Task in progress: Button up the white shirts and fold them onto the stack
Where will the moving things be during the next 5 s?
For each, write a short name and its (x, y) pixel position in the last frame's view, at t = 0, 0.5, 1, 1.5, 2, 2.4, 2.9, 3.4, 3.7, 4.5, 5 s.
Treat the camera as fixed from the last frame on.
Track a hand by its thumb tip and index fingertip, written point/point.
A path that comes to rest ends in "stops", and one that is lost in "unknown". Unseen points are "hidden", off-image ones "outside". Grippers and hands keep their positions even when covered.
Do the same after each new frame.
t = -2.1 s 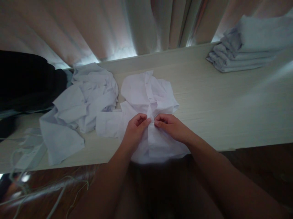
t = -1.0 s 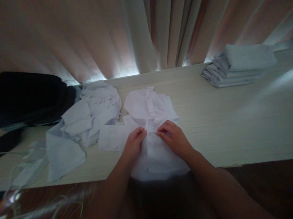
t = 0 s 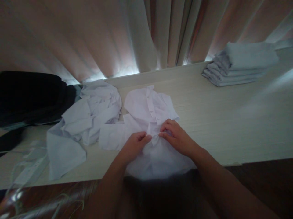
white long-sleeved button-up shirt: (153, 134) (153, 135) (154, 135) (154, 139) (155, 141) (160, 142) (151, 132) (150, 144) (155, 143) (155, 145) (162, 147)
left hand: (151, 135)/(147, 144) (151, 152)/(142, 156) (150, 135)/(153, 127) (143, 133)/(138, 141) (135, 127)/(136, 129) (157, 131)/(160, 124) (147, 122)/(148, 123) (138, 117)/(141, 115) (127, 116)/(134, 111) unknown
right hand: (159, 133)/(162, 135) (164, 131)/(165, 133) (161, 134)/(163, 135) (169, 128)/(169, 126) (172, 126)/(168, 120) (174, 119)/(175, 124) (148, 153)/(149, 153) (158, 125)/(157, 127) (174, 112)/(173, 114) (198, 132)/(181, 132) (175, 114)/(176, 109)

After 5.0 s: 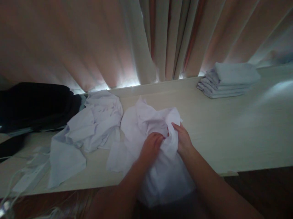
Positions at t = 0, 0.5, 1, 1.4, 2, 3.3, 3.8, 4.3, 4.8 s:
white long-sleeved button-up shirt: (159, 155) (158, 151) (153, 150) (153, 149) (153, 149) (154, 149) stops
left hand: (161, 139)/(165, 140) (153, 135)/(157, 137) (152, 134)/(152, 134) (152, 135)/(151, 134) (152, 135)/(151, 137) (152, 139)/(154, 138) (153, 138)/(156, 137) (154, 140)/(154, 143) (151, 137)/(155, 141)
right hand: (171, 123)/(173, 119) (171, 125)/(181, 114) (153, 136)/(152, 132) (154, 135)/(153, 133) (153, 135)/(153, 135) (156, 136)/(154, 133) (155, 136)/(156, 137) stops

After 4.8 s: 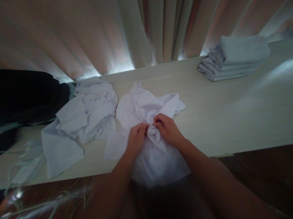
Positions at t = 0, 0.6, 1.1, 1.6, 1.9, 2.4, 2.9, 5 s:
white long-sleeved button-up shirt: (153, 136) (153, 136) (154, 137) (153, 136) (153, 137) (151, 135) (145, 139) (149, 133)
left hand: (148, 125)/(153, 128) (149, 127)/(153, 125) (152, 127)/(154, 127) (150, 126)/(152, 127) (150, 127)/(151, 128) (120, 122)/(122, 121) (121, 137)/(120, 132) (144, 123)/(143, 119)
right hand: (155, 124)/(155, 125) (154, 124)/(155, 125) (154, 125)/(154, 126) (153, 126)/(152, 126) (153, 125)/(152, 127) (170, 108)/(166, 111) (146, 135)/(143, 131) (149, 119)/(149, 120)

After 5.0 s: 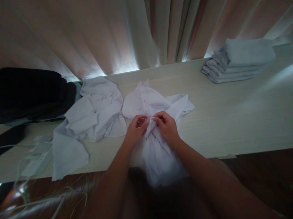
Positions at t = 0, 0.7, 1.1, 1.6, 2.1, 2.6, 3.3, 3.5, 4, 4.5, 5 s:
left hand: (149, 122)/(148, 118) (142, 117)/(142, 119) (146, 120)/(146, 122) (145, 121)/(142, 120) (147, 123)/(142, 121) (151, 125)/(146, 122) (150, 126)/(148, 124) (150, 127)/(148, 125) (150, 125)/(143, 122) stops
right hand: (153, 118)/(154, 119) (156, 117)/(155, 119) (151, 122)/(151, 123) (150, 124)/(151, 127) (150, 123)/(151, 126) (151, 122)/(151, 125) (151, 124)/(150, 124) (151, 125)/(151, 125) (149, 125)/(150, 125) stops

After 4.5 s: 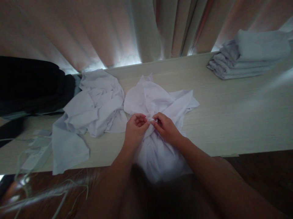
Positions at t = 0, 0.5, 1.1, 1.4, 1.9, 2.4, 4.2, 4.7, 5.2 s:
white long-sleeved button-up shirt: (152, 131) (153, 131) (152, 131) (153, 131) (155, 130) (155, 131) (154, 128) (141, 127) (147, 133)
left hand: (152, 122)/(146, 118) (152, 122)/(147, 119) (151, 122)/(146, 120) (153, 124)/(150, 122) (150, 122)/(152, 121) (151, 124)/(153, 122) (137, 129)/(137, 122) unknown
right hand: (152, 122)/(153, 122) (152, 122)/(153, 122) (152, 122)/(152, 122) (154, 123)/(153, 123) (153, 120)/(153, 121) (153, 120)/(155, 119) (165, 120)/(169, 114) outside (232, 144)/(220, 137)

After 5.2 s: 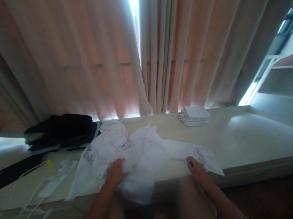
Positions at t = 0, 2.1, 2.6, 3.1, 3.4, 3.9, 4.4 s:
white long-sleeved button-up shirt: (142, 159) (153, 168) (153, 163) (155, 159) (156, 162) (155, 158) (152, 161)
right hand: (189, 163)/(185, 161) (161, 139)/(163, 137) (155, 141)/(156, 140) (160, 127)/(162, 128) (162, 129)/(161, 130) (159, 124)/(159, 127) (153, 128)/(156, 129)

